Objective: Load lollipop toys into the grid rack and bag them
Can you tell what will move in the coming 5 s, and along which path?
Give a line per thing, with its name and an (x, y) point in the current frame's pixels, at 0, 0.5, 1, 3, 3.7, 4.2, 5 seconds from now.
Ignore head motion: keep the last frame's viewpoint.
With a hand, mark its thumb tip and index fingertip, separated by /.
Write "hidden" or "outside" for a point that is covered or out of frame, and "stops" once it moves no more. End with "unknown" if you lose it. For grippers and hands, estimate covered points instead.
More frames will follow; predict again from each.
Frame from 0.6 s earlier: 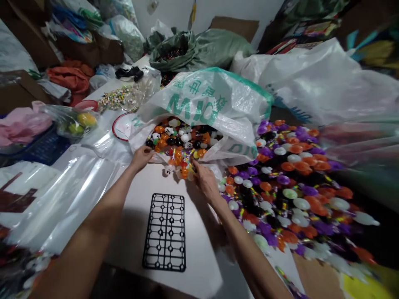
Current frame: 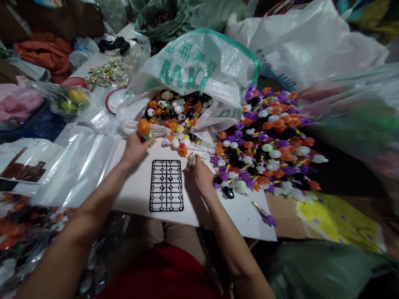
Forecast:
black plastic grid rack: (166, 185) (166, 185) (166, 185) (166, 185) (166, 185) (164, 195) (172, 200)
orange pumpkin lollipop with green collar: (143, 128) (155, 155) (162, 156) (158, 164) stops
white ghost lollipop toy: (192, 160) (187, 161) (172, 154) (168, 167) stops
white ghost lollipop toy: hidden hidden hidden (136, 149) (141, 164) (151, 163) hidden
white ghost lollipop toy: hidden hidden hidden hidden hidden (192, 179) (157, 193)
left hand: (153, 136)/(151, 137) (161, 160)/(159, 162) (164, 164)/(162, 165) (143, 167)/(141, 163) (152, 169)/(149, 168) (154, 170)/(151, 169) (158, 165)/(161, 160)
right hand: (191, 169)/(197, 157) (174, 164)/(176, 165) (170, 164)/(169, 163) (176, 169)/(178, 170) (173, 139)/(170, 136) (180, 184)/(184, 187) (155, 190)/(151, 187)

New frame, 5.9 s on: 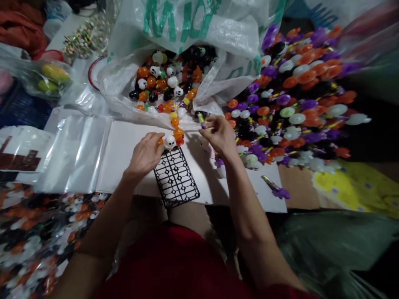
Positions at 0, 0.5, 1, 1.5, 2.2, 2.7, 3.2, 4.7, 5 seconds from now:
black plastic grid rack: (175, 176) (174, 183) (174, 179) (171, 179) (165, 184) (163, 185) (162, 185) (177, 171) (178, 172)
orange pumpkin lollipop toy: hidden hidden hidden hidden (174, 160) (172, 162) (159, 173) (159, 153) (159, 153)
white lollipop toy with green collar: hidden hidden hidden hidden hidden hidden hidden (103, 171) (162, 169)
left hand: (162, 146)/(166, 136) (163, 161)/(162, 145) (154, 156)/(154, 153) (150, 155)/(153, 152) (146, 155)/(149, 151) (146, 154)/(149, 151) (146, 155)/(149, 152) (128, 173)/(123, 171) (164, 176)/(161, 177)
right hand: (197, 131)/(199, 123) (159, 163)/(158, 160) (211, 117)/(212, 109) (200, 147)/(201, 148) (166, 165)/(162, 162) (166, 164)/(164, 161) (163, 171)/(160, 166) (187, 161)/(189, 162) (192, 167)/(192, 168)

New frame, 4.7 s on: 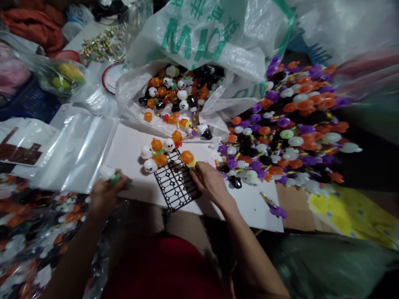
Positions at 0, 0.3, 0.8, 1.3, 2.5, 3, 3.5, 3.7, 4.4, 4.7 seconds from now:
black plastic grid rack: (176, 180) (176, 182) (155, 182) (155, 185) (150, 175) (159, 177) (162, 179) (164, 177) (157, 178) (156, 179)
white lollipop toy with green collar: (106, 174) (162, 178) (116, 166) (152, 160) (167, 152) (159, 146) stops
orange pumpkin lollipop with yellow collar: hidden hidden hidden (185, 120) (185, 120) (185, 120) (185, 120) (185, 120) (195, 133) (189, 159)
left hand: (129, 177)/(123, 174) (164, 184)/(160, 185) (132, 173)/(129, 172) (158, 173)/(158, 168) (152, 147)/(159, 131) (166, 156)/(166, 133) (177, 143)/(182, 133) (177, 144)/(179, 139) (166, 151)/(172, 147) (165, 150)/(171, 147)
right hand: (188, 172)/(189, 172) (192, 178)/(191, 178) (181, 165)/(178, 166) (162, 160)/(157, 157) (159, 159)/(159, 157) (176, 151)/(172, 150) (189, 149)/(188, 148) (177, 154)/(176, 153) (179, 147)/(181, 141) (170, 161)/(170, 161)

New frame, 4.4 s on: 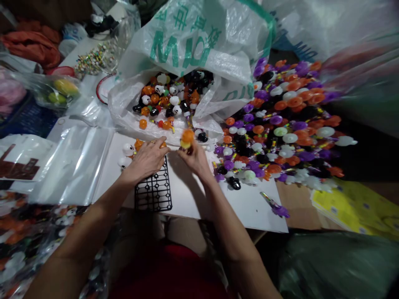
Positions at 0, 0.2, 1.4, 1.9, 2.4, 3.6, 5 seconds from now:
black plastic grid rack: (153, 185) (152, 187) (152, 182) (152, 182) (152, 182) (152, 182) (155, 195)
orange pumpkin lollipop with yellow collar: (188, 137) (183, 164) (170, 161) stops
black lollipop toy: hidden hidden hidden hidden hidden (135, 193) (133, 185)
black lollipop toy: hidden hidden (192, 153) (188, 133) (180, 180) (172, 180) (146, 181)
left hand: (161, 157)/(167, 153) (161, 156)/(167, 153) (153, 116)/(155, 110) (131, 118)/(134, 115) (154, 121)/(157, 117) (136, 189)/(136, 186) (133, 187)/(124, 174)
right hand: (174, 152)/(176, 146) (167, 166)/(167, 166) (182, 163)/(185, 165) (172, 151)/(176, 149) (173, 178)/(170, 176) (160, 189)/(162, 189) (167, 185)/(167, 186)

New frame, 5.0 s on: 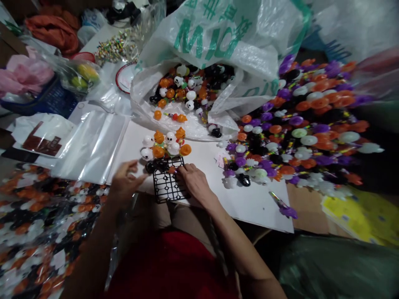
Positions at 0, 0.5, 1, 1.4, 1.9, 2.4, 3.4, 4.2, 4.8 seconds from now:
black plastic grid rack: (170, 179) (180, 175) (180, 173) (176, 175) (176, 177) (171, 181) (181, 176) (174, 180) (175, 177)
orange pumpkin lollipop with red collar: hidden (188, 113) (198, 134) (207, 155) (221, 158) (177, 169) (176, 157) stops
black lollipop toy: (216, 132) (216, 132) (216, 132) (216, 132) (216, 132) (216, 132) hidden hidden (212, 146)
left hand: (149, 169)/(142, 156) (164, 165)/(166, 153) (161, 159)/(165, 149) (160, 160)/(164, 149) (161, 163)/(165, 151) (159, 162)/(165, 151) (168, 162)/(165, 145) (175, 160)/(176, 153) (172, 156)/(174, 151)
right hand: (181, 172)/(180, 173) (165, 166)/(158, 163) (179, 113)/(178, 111) (203, 164)/(198, 164) (191, 165)/(196, 158) (167, 171)/(165, 169) (211, 121)/(208, 119) (180, 165)/(174, 161) (193, 151)/(193, 149)

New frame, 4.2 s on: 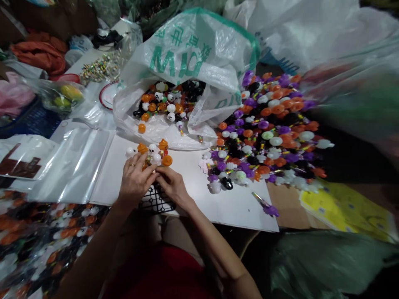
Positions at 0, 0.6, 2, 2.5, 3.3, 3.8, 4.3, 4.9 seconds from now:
black plastic grid rack: (157, 191) (159, 189) (157, 187) (154, 184) (155, 185) (154, 186) (147, 184) (155, 181)
black lollipop toy: hidden (192, 154) (154, 165) stops
left hand: (157, 171)/(158, 164) (154, 168)/(156, 163) (159, 167)/(154, 160) (160, 162)/(164, 150) (165, 172)/(166, 157) (161, 166)/(161, 160) (178, 183)/(180, 182) (159, 166)/(161, 162)
right hand: (163, 176)/(157, 172) (175, 161)/(175, 159) (180, 121)/(177, 112) (196, 150)/(191, 146) (169, 169)/(168, 165) (182, 134)/(179, 131) (189, 159)/(185, 158) (174, 168)/(173, 165)

